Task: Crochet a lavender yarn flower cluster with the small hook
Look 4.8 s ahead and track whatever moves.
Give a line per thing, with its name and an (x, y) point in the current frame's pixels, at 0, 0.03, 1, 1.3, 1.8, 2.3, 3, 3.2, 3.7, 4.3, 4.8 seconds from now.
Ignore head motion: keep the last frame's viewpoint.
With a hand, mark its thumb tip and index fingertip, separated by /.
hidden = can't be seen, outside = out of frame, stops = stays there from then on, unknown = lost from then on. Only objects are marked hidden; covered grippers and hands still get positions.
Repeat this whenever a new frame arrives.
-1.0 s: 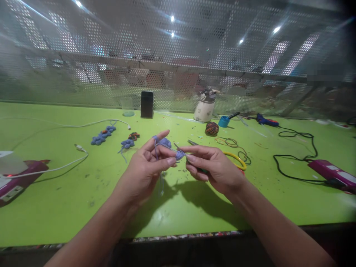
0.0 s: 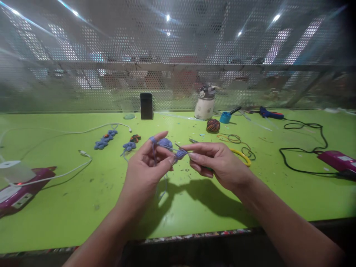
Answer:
small crochet hook: (188, 153) (188, 153) (187, 154) (187, 154) (188, 154) (188, 155) (187, 155) (188, 155) (187, 156) (188, 156) (185, 160)
lavender crochet flower piece: (181, 154) (181, 153) (181, 158) (181, 158) (181, 156) (180, 155) (179, 155) (179, 155) (181, 159) (180, 158) (179, 162)
left hand: (177, 156)/(166, 134) (177, 156)/(166, 134) (180, 158)/(171, 139) (180, 159)/(169, 138) (180, 156)/(172, 139) (179, 158)/(170, 139) (178, 161)/(172, 141) (178, 162)/(171, 142) (183, 164)/(174, 142) (180, 160)/(172, 141) (180, 167)/(183, 140)
right hand: (189, 157)/(178, 149) (189, 157)/(178, 150) (189, 159)/(177, 152) (189, 158)/(177, 152) (189, 158)/(178, 153) (189, 158)/(178, 152) (188, 159)/(177, 153) (188, 159)/(177, 153) (187, 160)/(175, 152) (189, 160)/(176, 152) (185, 162)/(176, 157)

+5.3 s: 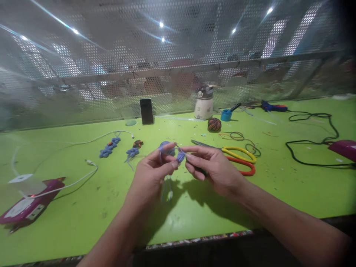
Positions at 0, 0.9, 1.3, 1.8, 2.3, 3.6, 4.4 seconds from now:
small crochet hook: (186, 156) (183, 162) (182, 166) (182, 165) (179, 161) stops
lavender crochet flower piece: (181, 156) (177, 164) (179, 166) (179, 166) (176, 162) stops
left hand: (181, 161)/(175, 145) (175, 164)/(176, 149) (178, 165)/(180, 155) (180, 165)/(180, 156) (182, 164)/(179, 153) (172, 163)/(171, 160) (174, 161)/(173, 150)
right hand: (185, 157)/(177, 149) (194, 166)/(179, 163) (200, 167)/(180, 167) (205, 171)/(183, 166) (196, 167)/(179, 163) stops

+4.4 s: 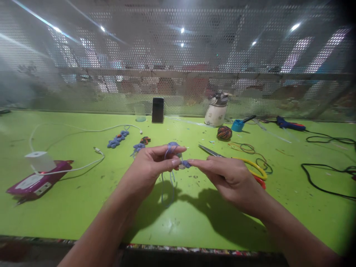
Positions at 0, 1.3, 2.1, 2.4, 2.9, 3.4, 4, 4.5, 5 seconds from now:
small crochet hook: (190, 163) (198, 158) (194, 164) stops
lavender crochet flower piece: (186, 164) (192, 159) (189, 164) stops
left hand: (184, 162)/(185, 150) (189, 163)/(187, 150) (190, 160)/(187, 150) (194, 166)/(188, 147) (195, 165)/(182, 140) (192, 163)/(186, 148) (190, 165)/(183, 145) (185, 165)/(183, 146) (190, 161)/(185, 147)
right hand: (206, 170)/(188, 164) (201, 164)/(192, 155) (198, 169)/(186, 162) stops

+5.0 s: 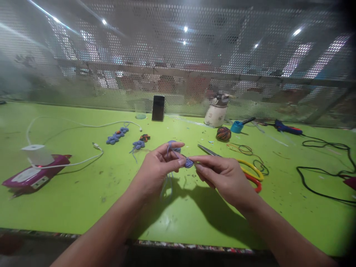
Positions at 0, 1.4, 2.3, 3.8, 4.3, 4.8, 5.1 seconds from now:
left hand: (190, 159)/(185, 145) (189, 166)/(194, 145) (187, 161)/(184, 139) (186, 162)/(183, 160) (192, 163)/(190, 153) (196, 165)/(192, 148) (192, 163)/(186, 143)
right hand: (196, 167)/(186, 161) (194, 171)/(184, 164) (200, 167)/(193, 153) (203, 171)/(195, 166) (201, 166)/(192, 149) (200, 165)/(192, 153) (200, 166)/(191, 153)

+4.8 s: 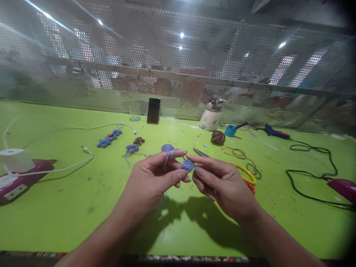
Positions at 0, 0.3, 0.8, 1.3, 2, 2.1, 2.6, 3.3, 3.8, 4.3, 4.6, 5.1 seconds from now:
small crochet hook: (195, 166) (194, 167) (192, 169) (192, 171) (191, 173) (191, 172) (193, 168) (192, 165) stops
lavender crochet flower piece: (188, 165) (187, 164) (185, 169) (184, 169) (183, 171) (183, 170) (183, 166) (184, 164) stops
left hand: (192, 172)/(187, 154) (187, 170)/(181, 148) (183, 170)/(180, 150) (181, 171)/(177, 151) (181, 174)/(182, 149) (181, 175)/(181, 150) (180, 169)/(178, 148) (181, 170)/(178, 152) stops
right hand: (196, 171)/(188, 159) (195, 172)/(187, 159) (194, 174)/(183, 163) (196, 175)/(183, 162) (195, 175)/(181, 161) (194, 175)/(180, 161) (194, 171)/(180, 159) (192, 168)/(179, 158) (192, 166)/(190, 162) (192, 166)/(192, 164) stops

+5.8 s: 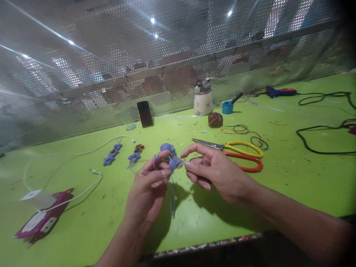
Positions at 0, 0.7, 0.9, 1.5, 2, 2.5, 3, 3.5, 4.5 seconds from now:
left hand: (172, 170)/(168, 154) (171, 170)/(167, 154) (171, 170)/(168, 154) (172, 167)/(165, 150) (177, 170)/(173, 154) (179, 171)/(182, 157) (179, 166)/(164, 152) (171, 163)/(157, 140) (171, 168)/(173, 154)
right hand: (181, 163)/(183, 160) (182, 163)/(181, 161) (182, 163)/(177, 158) (184, 164)/(173, 155) (183, 163)/(169, 155) (186, 163)/(175, 158) (185, 161)/(175, 151) (188, 167)/(174, 160) (202, 169)/(178, 163)

